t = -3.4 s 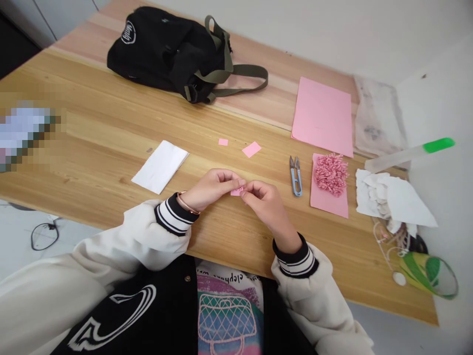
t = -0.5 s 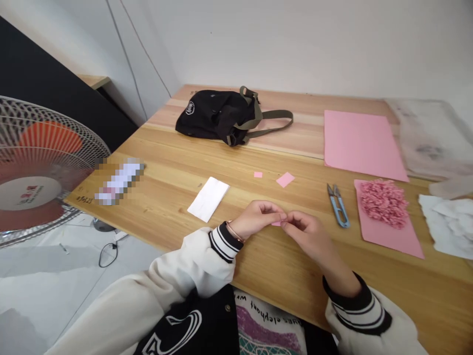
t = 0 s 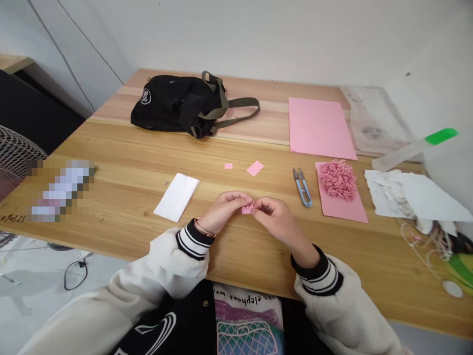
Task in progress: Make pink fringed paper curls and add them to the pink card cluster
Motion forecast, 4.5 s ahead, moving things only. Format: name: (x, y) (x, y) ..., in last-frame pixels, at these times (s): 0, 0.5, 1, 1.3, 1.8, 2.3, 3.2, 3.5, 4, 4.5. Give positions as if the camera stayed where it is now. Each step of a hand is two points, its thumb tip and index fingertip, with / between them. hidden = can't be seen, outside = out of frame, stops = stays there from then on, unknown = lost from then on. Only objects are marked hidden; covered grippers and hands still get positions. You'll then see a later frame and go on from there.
small pink fringed paper strip: (248, 209) (249, 210) (248, 209) (251, 209) (248, 208) (248, 209) (251, 217) (251, 222) stops
left hand: (254, 200)/(253, 205) (257, 203)/(253, 206) (255, 204)/(253, 204) (256, 206)/(254, 204) (253, 201)/(253, 204) (255, 205)/(255, 205) (256, 211)/(263, 212) (257, 214)/(261, 216) stops
right hand: (253, 212)/(253, 215) (254, 211)/(252, 214) (253, 211)/(252, 214) (254, 211)/(253, 214) (252, 211)/(251, 214) (252, 212)/(251, 214) (253, 219)/(253, 223) (253, 223)/(258, 228) (253, 223)/(261, 229) (250, 226)/(262, 231)

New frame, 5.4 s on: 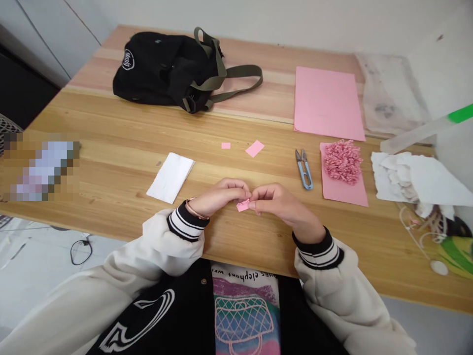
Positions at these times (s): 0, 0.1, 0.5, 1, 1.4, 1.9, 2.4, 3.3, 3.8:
left hand: (250, 195)/(248, 201) (251, 197)/(248, 202) (252, 196)/(248, 201) (253, 197)/(247, 201) (253, 192)/(247, 201) (254, 198)/(250, 203) (254, 199)/(248, 203) (251, 196)/(251, 200) (249, 191)/(255, 190)

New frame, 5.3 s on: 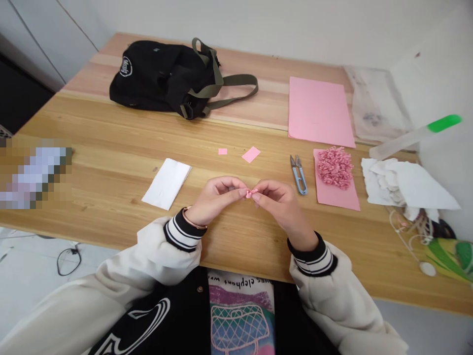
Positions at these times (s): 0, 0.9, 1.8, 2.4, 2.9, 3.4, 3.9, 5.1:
small pink fringed paper strip: (249, 193) (247, 182) (246, 184) (245, 186) (246, 186) (249, 188) (250, 194) (238, 190)
left hand: (250, 192)/(249, 194) (245, 183)/(244, 176) (241, 185)/(239, 176) (241, 184)/(241, 181) (242, 185)/(241, 183) (243, 186)/(244, 185) (244, 190)/(246, 192) (224, 187)/(229, 189)
right hand: (251, 195)/(252, 196) (252, 186)/(250, 188) (250, 192)/(247, 189) (248, 192)/(245, 191) (249, 193)/(247, 192) (246, 193)/(247, 189) (247, 195)/(248, 196) (236, 193)/(240, 192)

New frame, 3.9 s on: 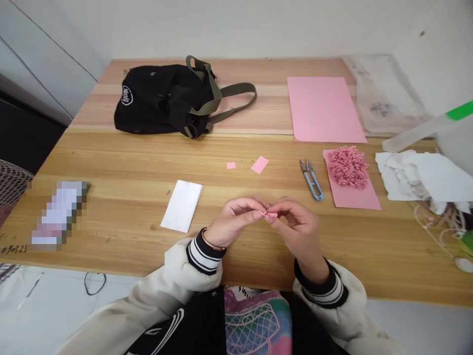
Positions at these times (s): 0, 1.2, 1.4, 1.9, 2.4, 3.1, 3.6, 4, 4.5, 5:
small pink fringed paper strip: (270, 215) (257, 213) (254, 218) (260, 242) (260, 228) (261, 222) (260, 227) (260, 238) (262, 232) (262, 228)
left hand: (263, 213)/(266, 214) (246, 216)/(249, 214) (248, 218)/(249, 218) (257, 243)/(259, 242) (256, 227)/(258, 229) (258, 223)/(260, 224) (257, 224)/(259, 228) (261, 237)/(261, 237) (260, 233)/(261, 232) (259, 227)/(256, 226)
right hand: (266, 215)/(268, 217) (254, 214)/(258, 212) (252, 217)/(255, 218) (254, 243)/(259, 236) (255, 232)/(261, 227) (254, 228)/(260, 223) (253, 232)/(261, 225) (253, 240)/(265, 234) (256, 235)/(264, 230) (258, 229)/(265, 228)

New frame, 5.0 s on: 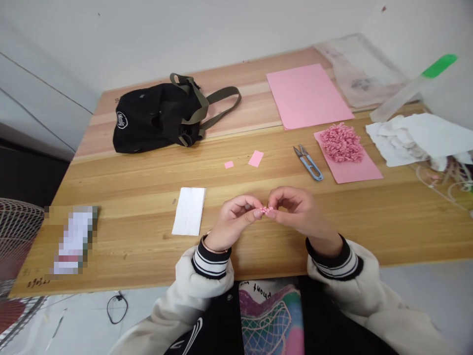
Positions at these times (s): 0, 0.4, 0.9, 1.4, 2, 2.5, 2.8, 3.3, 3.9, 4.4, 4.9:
small pink fringed paper strip: (268, 212) (270, 224) (270, 229) (267, 220) (261, 207) (261, 200) (261, 197) (261, 200) (260, 204) (257, 197) (259, 199)
left hand: (264, 211)/(262, 212) (268, 227)/(266, 226) (271, 233)/(266, 230) (268, 224)/(263, 214) (263, 210)/(258, 205) (261, 203)/(258, 200) (262, 203)/(258, 201) (261, 203)/(258, 203) (263, 207)/(258, 206) (258, 199)/(254, 199) (260, 201)/(257, 201)
right hand: (264, 214)/(270, 213) (267, 225)/(271, 221) (268, 231)/(269, 226) (266, 224)/(267, 221) (264, 215)/(263, 209) (260, 203)/(261, 202) (261, 199)/(260, 199) (261, 204)/(261, 202) (264, 206)/(264, 205) (262, 202)/(257, 199) (261, 204)/(260, 201)

